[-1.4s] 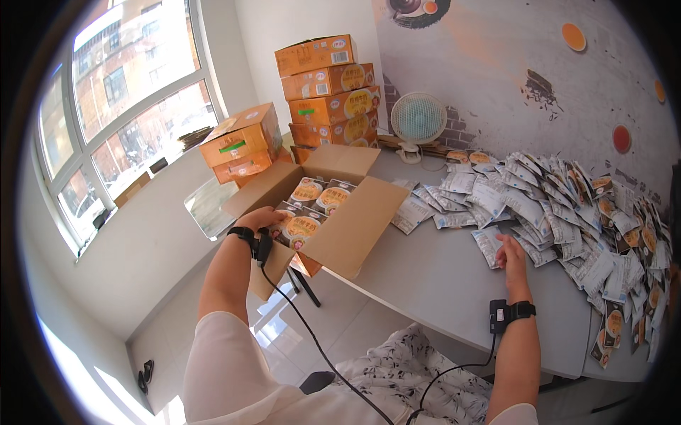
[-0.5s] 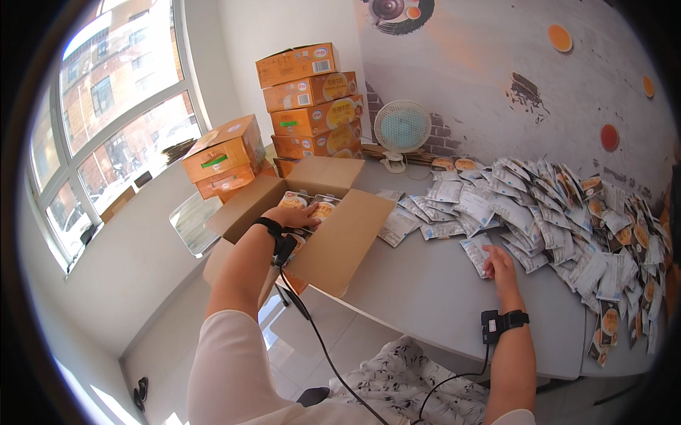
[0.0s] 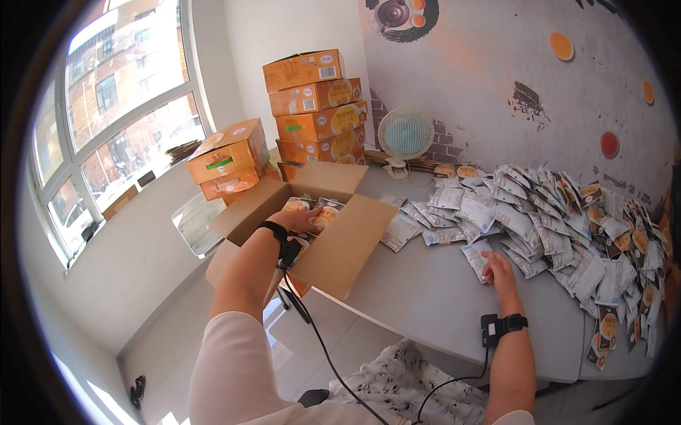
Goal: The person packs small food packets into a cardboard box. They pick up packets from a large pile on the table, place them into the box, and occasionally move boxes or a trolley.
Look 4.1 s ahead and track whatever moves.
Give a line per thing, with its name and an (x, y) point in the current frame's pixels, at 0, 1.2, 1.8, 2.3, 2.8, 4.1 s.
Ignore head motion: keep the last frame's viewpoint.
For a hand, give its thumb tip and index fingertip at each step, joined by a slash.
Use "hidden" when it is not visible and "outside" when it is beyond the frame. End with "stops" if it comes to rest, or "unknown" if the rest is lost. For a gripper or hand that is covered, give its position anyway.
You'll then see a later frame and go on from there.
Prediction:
orange cardboard box filled with packets: (306, 229) (306, 229) (320, 223) (309, 225) (310, 224) (296, 235)
left hand: (323, 233)/(320, 206) (257, 282)/(240, 264) (294, 269)/(291, 247) (290, 263)/(290, 250) (295, 272)/(295, 259) (312, 284)/(313, 260)
right hand: (492, 253)/(482, 256) (479, 247)/(472, 254) (478, 247)/(470, 255) (478, 218)/(467, 228) (432, 209)/(420, 221) (352, 178)/(348, 202)

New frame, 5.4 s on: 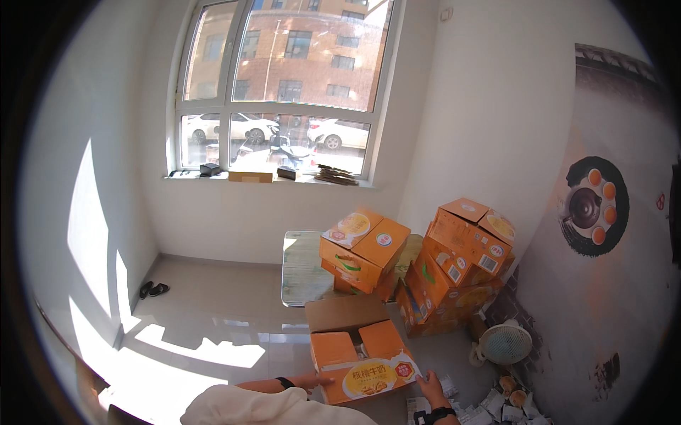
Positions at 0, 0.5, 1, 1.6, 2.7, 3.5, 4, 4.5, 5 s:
orange cardboard box filled with packets: (360, 355) (362, 353) (361, 350) (360, 357) (351, 367) (353, 364) (336, 350) (257, 324) (172, 313)
left hand: (336, 380)/(324, 373) (327, 368)/(321, 359) (334, 311)/(334, 316) (332, 313)/(340, 322) (322, 346)/(323, 353) (322, 345)/(322, 355) (303, 338)/(307, 343) (223, 320)/(226, 316) (153, 329)/(152, 330)
right hand: (416, 377)/(428, 372) (397, 385)/(397, 383) (381, 378)/(379, 381) (381, 370)/(381, 373) (390, 379)/(388, 379) (392, 372)/(390, 370) (375, 353)/(376, 351) (293, 315)/(294, 312) (190, 287)/(186, 288)

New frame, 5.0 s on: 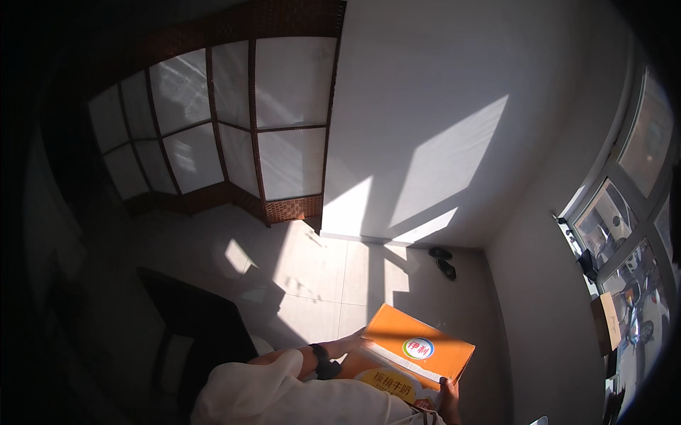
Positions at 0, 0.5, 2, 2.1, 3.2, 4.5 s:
orange cardboard box filled with packets: (409, 359) (380, 293) (203, 206) (198, 208) (143, 213) (85, 236)
right hand: (450, 379)/(450, 366) (423, 286)/(415, 281) (220, 186)/(217, 189) (215, 186)/(211, 189) (157, 193)/(159, 196) (89, 217)/(89, 222)

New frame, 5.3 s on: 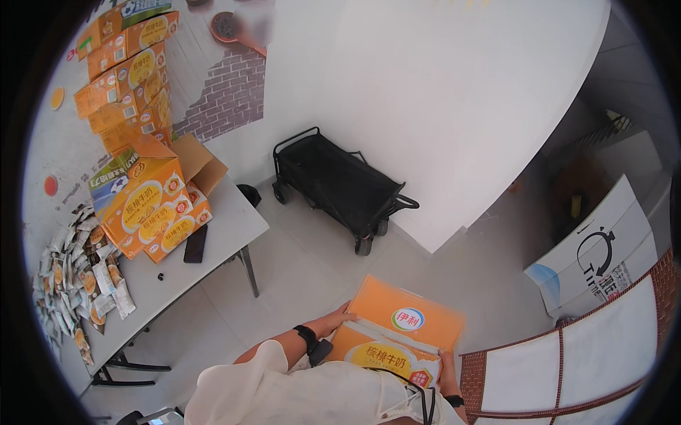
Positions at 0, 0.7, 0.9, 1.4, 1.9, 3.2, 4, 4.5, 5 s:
orange cardboard box filled with packets: (399, 335) (387, 244) (393, 230) (395, 197) (383, 173) (363, 184) (360, 200) (362, 207) (362, 210)
left hand: (360, 317)/(362, 303) (351, 239)/(343, 236) (359, 225)/(351, 224) (368, 190)/(362, 191) (359, 167)/(354, 173) (336, 194)/(346, 198) (337, 215)/(343, 217) (341, 222)/(348, 224) (343, 227)/(347, 232)
right hand: (442, 354)/(442, 344) (426, 242)/(422, 237) (429, 225)/(424, 223) (426, 198)/(423, 200) (412, 172)/(410, 177) (376, 173)/(373, 178) (372, 188)/(369, 193) (373, 195)/(371, 199) (373, 196)/(372, 201)

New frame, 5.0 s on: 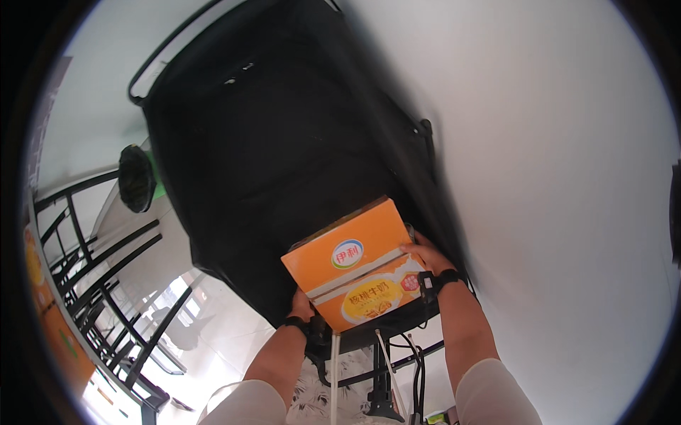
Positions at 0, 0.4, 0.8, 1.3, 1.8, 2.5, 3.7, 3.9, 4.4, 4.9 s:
left hand: (304, 276)/(314, 276) (294, 276)/(307, 278) (234, 295)/(245, 293) (212, 345)/(214, 344) (226, 400)/(233, 393) outside/(242, 422) outside outside/(201, 422) (166, 407)/(166, 402) (144, 408)/(144, 402)
right hand: (403, 248)/(402, 231) (406, 254)/(428, 234) (434, 303)/(438, 299) (413, 314)/(418, 307) (401, 304)/(405, 294) (192, 354)/(198, 352) unknown

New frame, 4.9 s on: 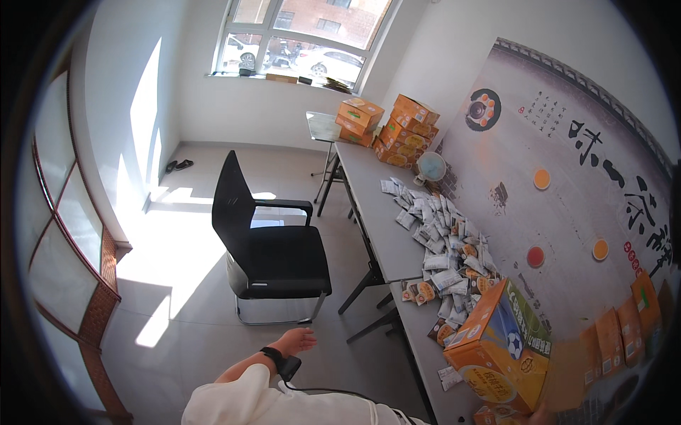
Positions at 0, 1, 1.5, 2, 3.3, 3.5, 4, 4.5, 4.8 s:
empty orange cardboard box with green football flap: (502, 348) (339, 316) (351, 322) (358, 291) (326, 310) (324, 311) (319, 316) (332, 309) (340, 319)
left hand: (309, 330)/(314, 333) (311, 321)/(303, 321) (337, 312)/(326, 310) (337, 320)/(331, 315) (315, 364)/(307, 345) (309, 347)/(285, 345) (320, 363)/(315, 356) (303, 351)/(302, 344) (269, 340)/(269, 340)
right hand: (544, 392)/(539, 396) (405, 320)/(404, 317) (417, 324)/(414, 324) (419, 300)/(411, 299) (382, 330)/(382, 322) (379, 332)/(378, 326) (372, 331)/(374, 322) (396, 326)/(392, 323) (413, 329)/(405, 332)

